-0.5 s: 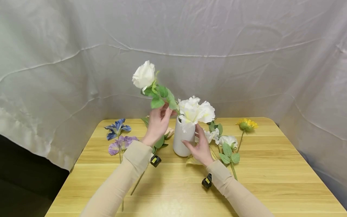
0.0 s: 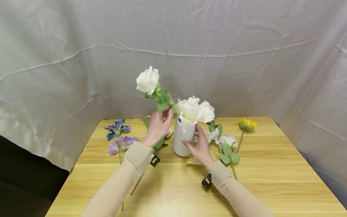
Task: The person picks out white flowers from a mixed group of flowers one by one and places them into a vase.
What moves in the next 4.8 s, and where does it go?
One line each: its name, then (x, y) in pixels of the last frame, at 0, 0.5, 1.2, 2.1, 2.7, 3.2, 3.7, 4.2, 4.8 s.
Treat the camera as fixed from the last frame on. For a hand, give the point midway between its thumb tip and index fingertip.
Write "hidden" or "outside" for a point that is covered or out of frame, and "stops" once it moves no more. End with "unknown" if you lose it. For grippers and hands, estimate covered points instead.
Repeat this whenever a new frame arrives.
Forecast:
white rose with green leaves: (154, 89) (163, 92) (161, 101) (177, 102) (179, 99) (180, 99) (181, 98) (175, 101) (158, 102)
left hand: (174, 110) (178, 113) (175, 117) (179, 116) (181, 114) (181, 115) (181, 116) (179, 115) (172, 122)

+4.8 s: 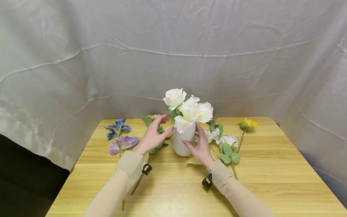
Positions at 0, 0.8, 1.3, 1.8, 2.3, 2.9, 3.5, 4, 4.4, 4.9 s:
white ceramic vase: (184, 139) (170, 138) (167, 134) stops
white iris with yellow streaks: (213, 136) (213, 136) (213, 136) (213, 136) (213, 136) (205, 136) (209, 125) (212, 114) (215, 110) (214, 109)
left hand: (172, 122) (163, 137) (180, 142) (197, 150) (199, 157) (199, 157) (197, 155) (196, 154) (195, 151) (189, 142)
right hand: (190, 131) (179, 131) (205, 132) (215, 139) (214, 156) (214, 157) (213, 146) (213, 136) (212, 132) (214, 129)

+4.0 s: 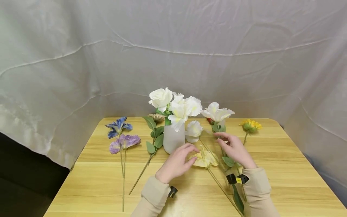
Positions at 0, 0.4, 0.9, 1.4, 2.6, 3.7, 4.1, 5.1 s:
white iris with yellow streaks: (217, 115) (221, 111) (219, 110) (221, 104) (255, 91) (248, 88) (239, 88) (231, 86)
left hand: (199, 155) (198, 152) (192, 143) (194, 136) (175, 120) (175, 124) (184, 126) (181, 120)
right hand: (217, 137) (215, 133) (218, 130) (216, 122) (230, 104) (221, 99) (216, 99) (208, 99)

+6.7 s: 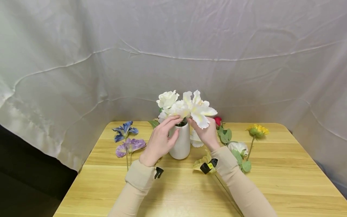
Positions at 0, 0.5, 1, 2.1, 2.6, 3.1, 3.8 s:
left hand: (182, 124) (182, 124) (182, 125) (198, 143) (211, 149) (209, 152) (205, 153)
right hand: (190, 119) (193, 117) (190, 118) (208, 130) (223, 138) (216, 143) (209, 148)

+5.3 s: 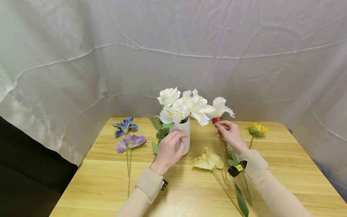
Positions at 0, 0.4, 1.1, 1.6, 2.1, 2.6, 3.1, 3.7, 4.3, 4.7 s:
white iris with yellow streaks: (220, 110) (226, 105) (233, 94) (245, 85) (258, 85) (264, 87) (243, 92) (224, 92) (201, 101) (196, 107)
left hand: (185, 138) (183, 135) (181, 131) (185, 123) (182, 115) (180, 113) stops
right hand: (217, 124) (220, 119) (224, 109) (226, 100) (232, 97) (233, 95) (218, 98) (209, 105) (196, 111) (193, 115)

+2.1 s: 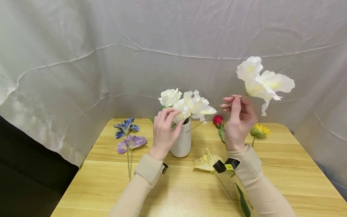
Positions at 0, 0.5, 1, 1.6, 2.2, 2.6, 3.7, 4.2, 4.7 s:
white iris with yellow streaks: (260, 86) (266, 87) (244, 93) (225, 93) (202, 101) (197, 108) (194, 112) stops
left hand: (183, 116) (181, 114) (179, 113) (179, 114) (179, 114) (179, 115) (175, 116) (174, 120) (176, 131)
right hand: (233, 97) (235, 96) (220, 99) (210, 106) (197, 112) (194, 116) (192, 118) (192, 119) (191, 123)

